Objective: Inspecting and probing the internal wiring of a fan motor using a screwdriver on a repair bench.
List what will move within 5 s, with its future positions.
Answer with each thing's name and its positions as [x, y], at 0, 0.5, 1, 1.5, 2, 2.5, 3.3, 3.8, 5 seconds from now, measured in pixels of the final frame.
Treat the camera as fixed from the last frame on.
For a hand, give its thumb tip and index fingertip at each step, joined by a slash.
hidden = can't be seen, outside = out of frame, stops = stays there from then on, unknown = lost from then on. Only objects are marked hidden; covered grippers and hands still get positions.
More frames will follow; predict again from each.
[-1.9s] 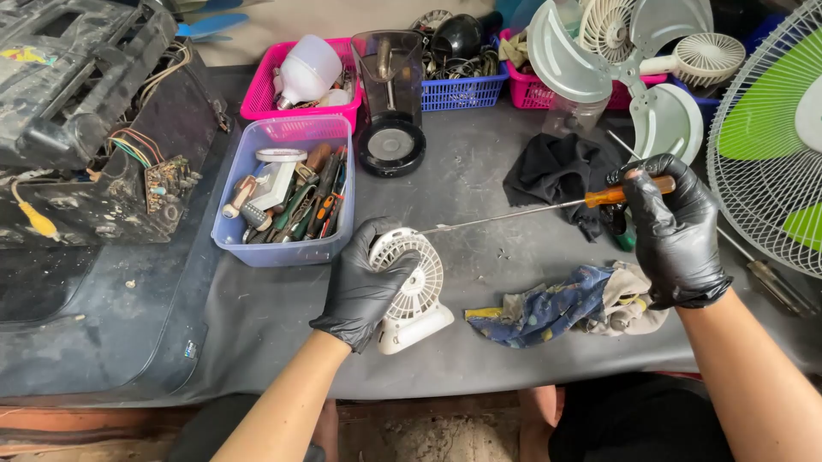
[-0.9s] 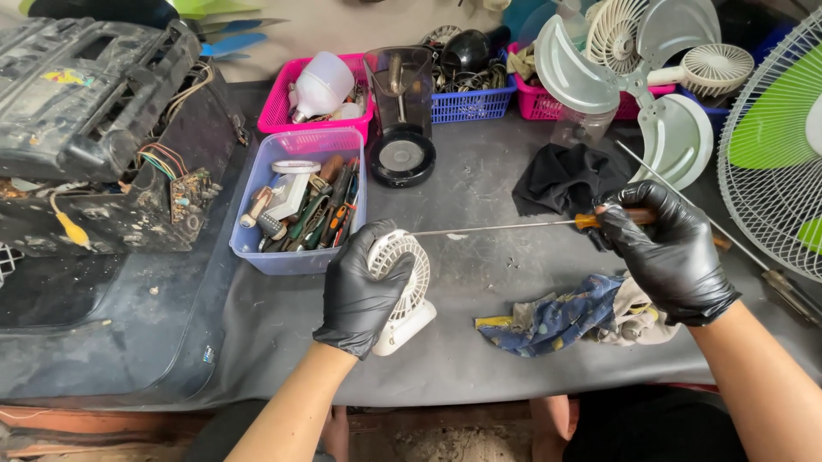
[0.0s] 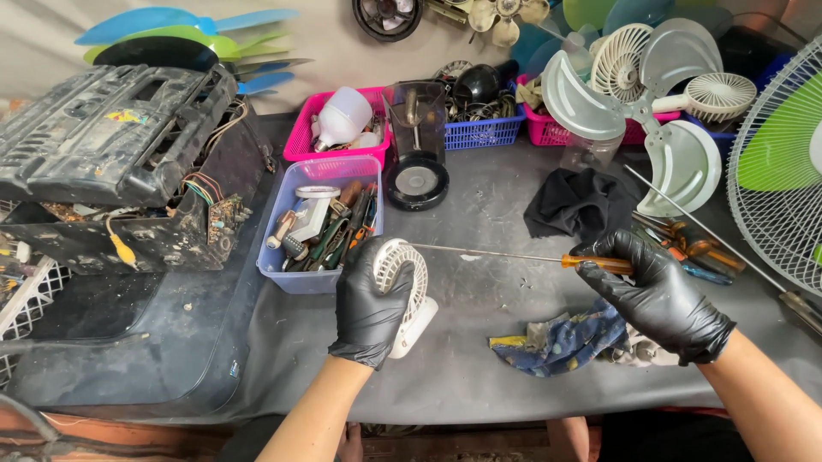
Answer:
right hand: [585, 271]/[586, 261] [581, 273]/[578, 256] [578, 268]/[576, 261] [579, 266]/[581, 262] [579, 267]/[579, 259] [572, 274]/[570, 261] [576, 278]/[575, 275] [568, 278]/[582, 269] [575, 278]/[566, 278]

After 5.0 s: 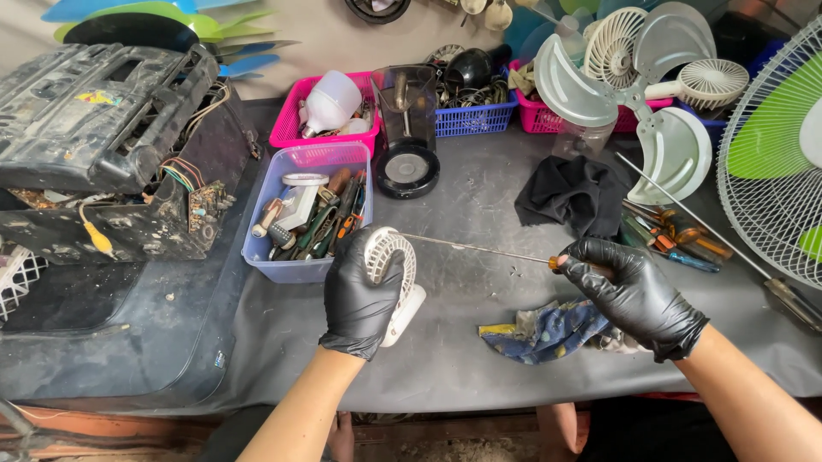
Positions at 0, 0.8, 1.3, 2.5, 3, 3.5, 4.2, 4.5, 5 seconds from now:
long orange-handled screwdriver: [509, 254] [507, 253] [506, 256] [516, 257] [501, 260] [499, 264] [501, 270] [508, 261] [491, 259]
right hand: [566, 266]/[557, 267] [559, 262]/[551, 265] [551, 269]/[550, 281] [564, 262]/[560, 283] [551, 274]/[550, 269] [538, 282]/[541, 286] [548, 277]/[563, 308] [551, 270]/[548, 270] [537, 279]/[537, 259]

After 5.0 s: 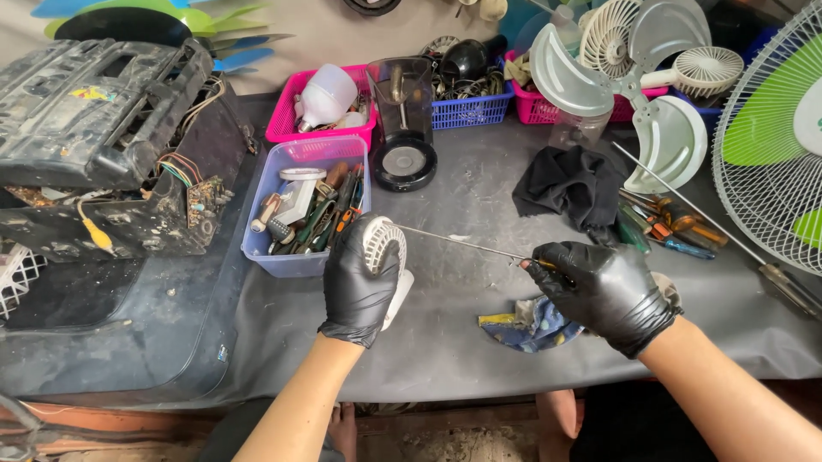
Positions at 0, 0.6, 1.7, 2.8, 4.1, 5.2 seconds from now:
small white portable fan: [387, 268] [388, 268] [377, 268] stops
left hand: [395, 241]/[377, 215] [401, 245]/[381, 219] [390, 237]/[369, 212] [381, 243]/[362, 220] [376, 241]/[364, 218] [387, 242]/[366, 216]
right hand: [533, 268]/[534, 248] [543, 264]/[538, 259] [534, 272]/[532, 259] [530, 275]/[528, 266] [529, 270]/[529, 257] [526, 262]/[527, 241]

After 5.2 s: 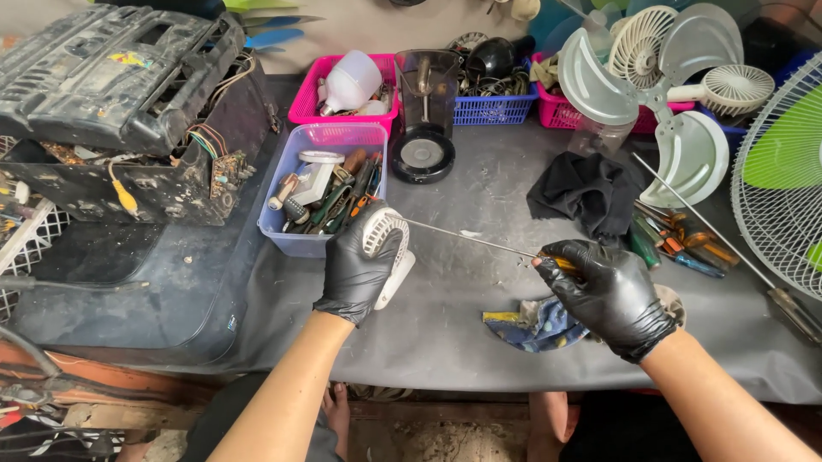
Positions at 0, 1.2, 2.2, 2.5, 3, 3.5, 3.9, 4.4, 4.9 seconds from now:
right hand: [539, 263]/[542, 242] [541, 275]/[543, 266] [539, 273]/[533, 271] [535, 262]/[544, 296] [539, 263]/[539, 241] [542, 266]/[535, 291] [537, 263]/[546, 242] [538, 271]/[538, 298] [545, 266]/[550, 260]

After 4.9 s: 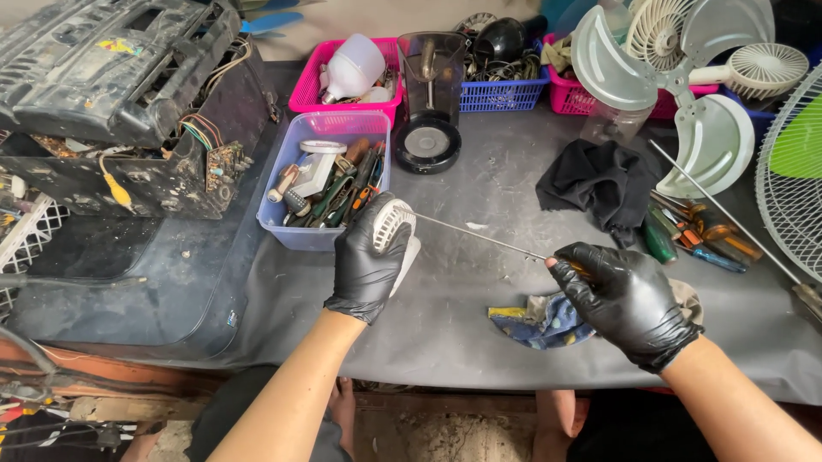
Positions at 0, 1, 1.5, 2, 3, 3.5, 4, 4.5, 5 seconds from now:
small white portable fan: [394, 244] [445, 278] [413, 250] [417, 251] [402, 245] [398, 244] [401, 245] [414, 245] [440, 252]
long orange-handled screwdriver: [506, 245] [562, 192] [553, 250] [546, 246] [529, 242] [509, 259] [517, 252] [595, 169] [515, 216]
left hand: [407, 226]/[393, 197] [451, 266]/[441, 224] [421, 230]/[405, 202] [425, 233]/[411, 204] [412, 227]/[394, 204] [406, 226]/[393, 205] [415, 226]/[394, 203] [419, 233]/[401, 201] [444, 242]/[425, 212]
right hand: [555, 265]/[560, 258] [630, 225]/[618, 244] [599, 262]/[605, 253] [590, 261]/[595, 255] [572, 263]/[579, 255] [557, 285]/[559, 276] [564, 264]/[557, 281] [598, 225]/[592, 219] [530, 247]/[530, 236]

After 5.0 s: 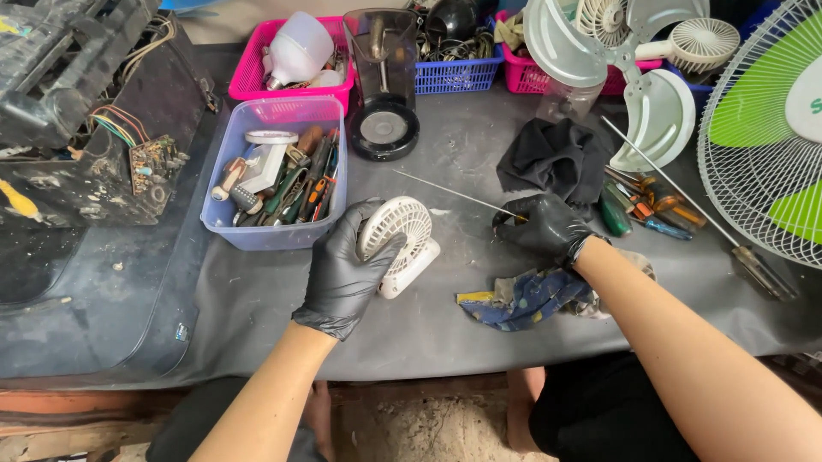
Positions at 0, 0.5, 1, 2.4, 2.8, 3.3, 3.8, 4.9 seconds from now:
small white portable fan: [398, 244] [394, 242] [396, 241] [420, 248] stops
long orange-handled screwdriver: [474, 200] [470, 212] [469, 180] [432, 144] [431, 143] [408, 149] stops
left hand: [401, 233]/[379, 203] [394, 229]/[374, 198] [391, 231]/[370, 190] [433, 252]/[404, 211] [427, 249]/[400, 209] [421, 252]/[401, 213] [414, 252]/[399, 210] [415, 255]/[403, 215]
right hand: [490, 231]/[490, 219] [491, 237]/[491, 217] [482, 211]/[486, 202] [422, 216]/[425, 219] [416, 219]/[421, 224] [409, 226]/[410, 223] [404, 227]/[408, 218] [400, 227]/[409, 218]

